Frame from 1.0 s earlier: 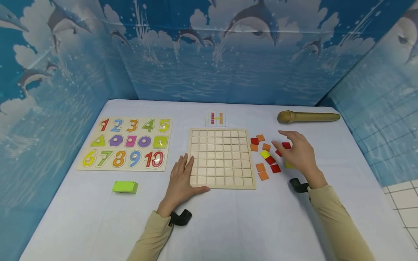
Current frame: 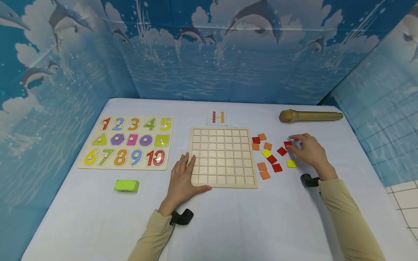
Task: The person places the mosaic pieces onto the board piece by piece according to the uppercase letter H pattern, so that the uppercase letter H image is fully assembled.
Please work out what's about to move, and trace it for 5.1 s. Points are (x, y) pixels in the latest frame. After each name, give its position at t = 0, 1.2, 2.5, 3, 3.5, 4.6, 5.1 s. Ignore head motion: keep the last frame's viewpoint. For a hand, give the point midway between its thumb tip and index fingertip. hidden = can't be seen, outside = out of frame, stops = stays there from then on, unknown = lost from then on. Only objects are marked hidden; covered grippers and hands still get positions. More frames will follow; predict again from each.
red square mosaic tile: (288, 144) (292, 147) (220, 134) (212, 138) stops
right hand: (295, 144) (299, 148) (227, 134) (219, 138) (220, 138) (242, 128) (257, 132)

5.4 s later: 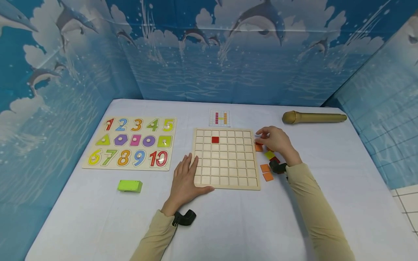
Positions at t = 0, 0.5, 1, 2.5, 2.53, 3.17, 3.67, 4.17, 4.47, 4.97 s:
red square mosaic tile: (259, 142) (259, 141) (262, 141) (222, 142) (220, 142) (215, 147) stops
right hand: (262, 138) (266, 141) (268, 143) (228, 142) (227, 142) (222, 145) (223, 145) (223, 147) (225, 144) (253, 132)

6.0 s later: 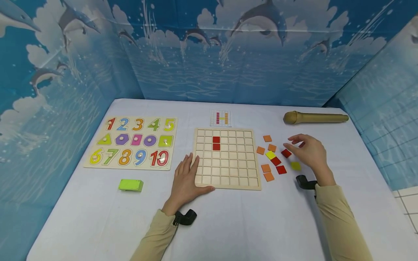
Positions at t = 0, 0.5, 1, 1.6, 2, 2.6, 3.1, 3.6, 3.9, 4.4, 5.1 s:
red square mosaic tile: (286, 153) (286, 153) (286, 152) (287, 151) (271, 144) (232, 148) (215, 153) stops
right hand: (293, 143) (294, 152) (293, 155) (292, 153) (278, 146) (239, 149) (223, 152) (223, 152) (224, 153) (225, 153) (266, 141)

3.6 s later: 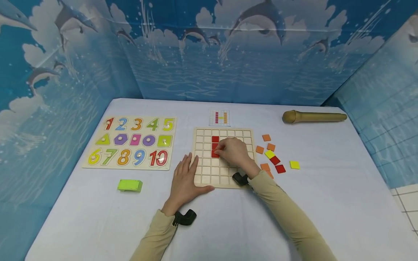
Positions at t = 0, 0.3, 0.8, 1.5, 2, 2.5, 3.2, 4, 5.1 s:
red square mosaic tile: (280, 168) (280, 168) (280, 168) (280, 168) (280, 168) (280, 169) (280, 169) (247, 160) (215, 162)
right hand: (222, 152) (223, 153) (224, 153) (266, 141) (283, 152) (288, 168) (287, 171) (255, 163) (223, 161)

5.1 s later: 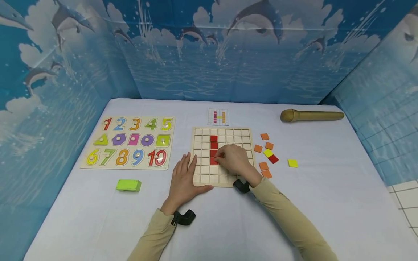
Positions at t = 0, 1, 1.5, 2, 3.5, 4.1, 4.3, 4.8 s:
red square mosaic tile: (273, 159) (273, 159) (273, 159) (273, 159) (273, 159) (271, 158) (266, 156) (233, 162)
right hand: (222, 160) (262, 143) (284, 144) (283, 151) (281, 161) (279, 159) (273, 158) (239, 164)

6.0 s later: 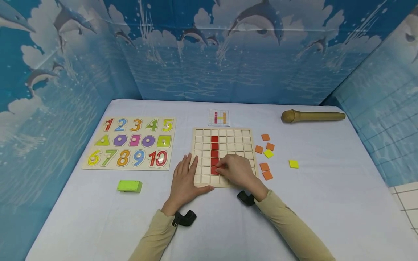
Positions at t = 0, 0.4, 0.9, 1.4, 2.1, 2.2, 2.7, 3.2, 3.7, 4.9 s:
yellow square mosaic tile: (268, 154) (268, 154) (268, 154) (268, 154) (268, 154) (268, 154) (269, 152) (269, 153) (268, 155) (223, 152)
right hand: (223, 170) (224, 171) (225, 169) (246, 149) (276, 146) (276, 147) (277, 155) (277, 156) (277, 156) (231, 151)

